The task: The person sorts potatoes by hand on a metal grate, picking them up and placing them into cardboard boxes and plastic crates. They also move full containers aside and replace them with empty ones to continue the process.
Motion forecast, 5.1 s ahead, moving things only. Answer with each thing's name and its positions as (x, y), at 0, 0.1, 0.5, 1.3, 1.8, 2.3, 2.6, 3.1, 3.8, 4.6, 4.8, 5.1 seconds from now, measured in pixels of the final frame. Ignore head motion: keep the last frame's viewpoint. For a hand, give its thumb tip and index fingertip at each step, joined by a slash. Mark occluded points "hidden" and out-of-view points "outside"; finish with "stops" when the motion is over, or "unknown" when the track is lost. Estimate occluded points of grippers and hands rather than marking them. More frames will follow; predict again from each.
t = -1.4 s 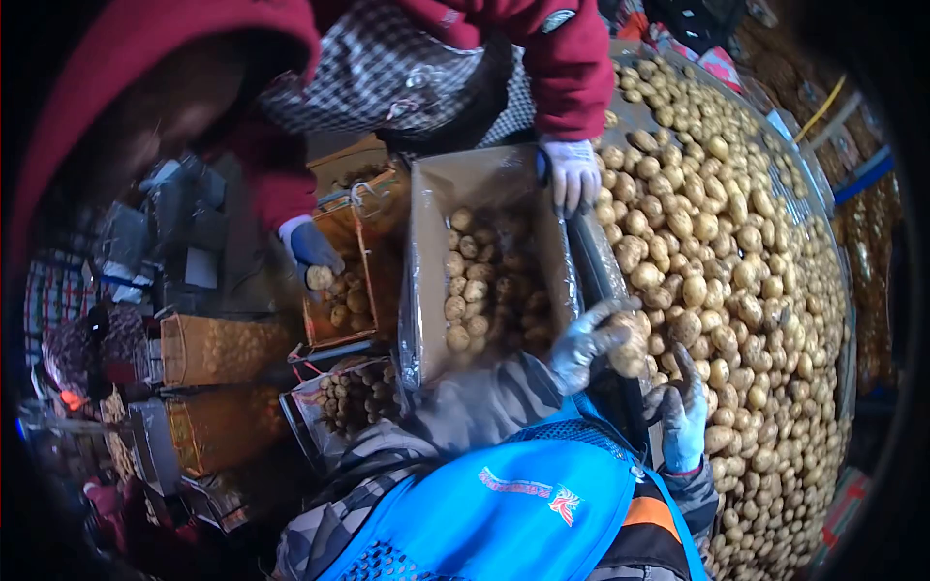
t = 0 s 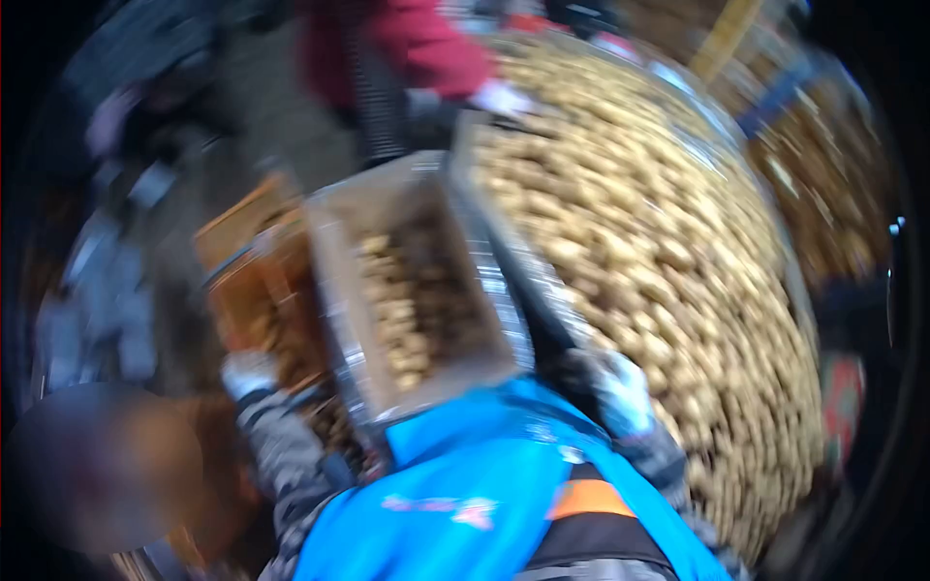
large dirt-speckled potato: hidden hidden (674, 277) (674, 277) (674, 277) (708, 288) (727, 295) (686, 395) (666, 382) hidden hidden hidden
left hand: (246, 344)/(254, 340) (257, 299)/(259, 289) (609, 388)/(643, 368) (665, 392)/(689, 383) (694, 307)/(706, 303) (714, 302)/(724, 295) (749, 316)/(750, 297) (710, 365)/(703, 364) (670, 359)/(674, 336) (256, 280)/(249, 277) (574, 290)/(567, 269) (628, 287)/(622, 255)
right hand: (583, 374)/(577, 359) (590, 389)/(579, 376) (670, 456)/(669, 445) (692, 460)/(707, 448) (704, 449)/(715, 437) (709, 435)/(713, 417) (721, 436)/(710, 414) (710, 412)/(699, 396) (693, 395)/(671, 381) (610, 384)/(602, 369) (640, 400)/(632, 393) (675, 403)/(662, 390)

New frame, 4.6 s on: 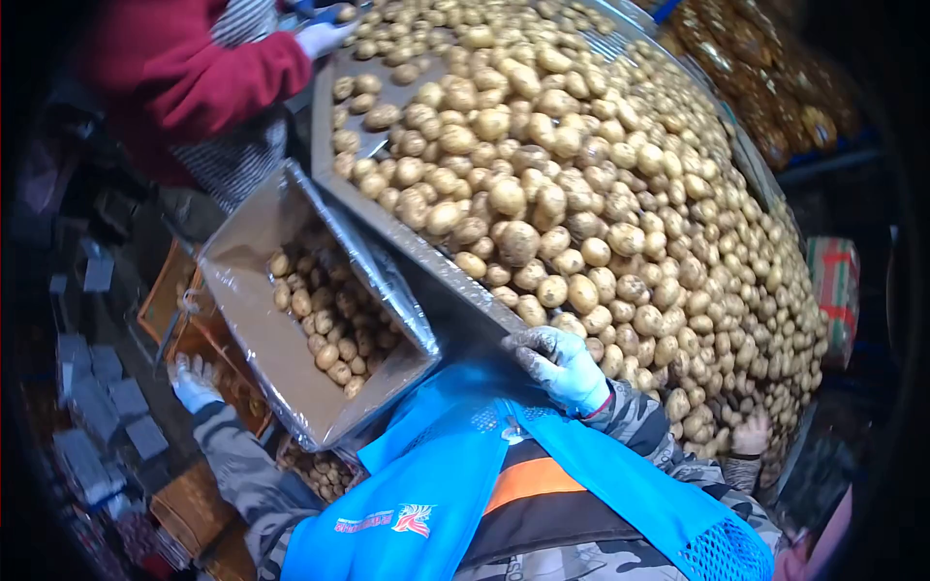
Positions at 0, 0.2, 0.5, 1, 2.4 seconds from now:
left hand: (183, 353)/(180, 350) (442, 269)/(431, 245) (518, 238)/(505, 199) (407, 284)/(406, 251) (585, 372)/(594, 347)
right hand: (521, 360)/(509, 342) (571, 363)/(562, 354) (617, 356)/(600, 339) (631, 255)/(637, 223) (597, 350)/(582, 321)

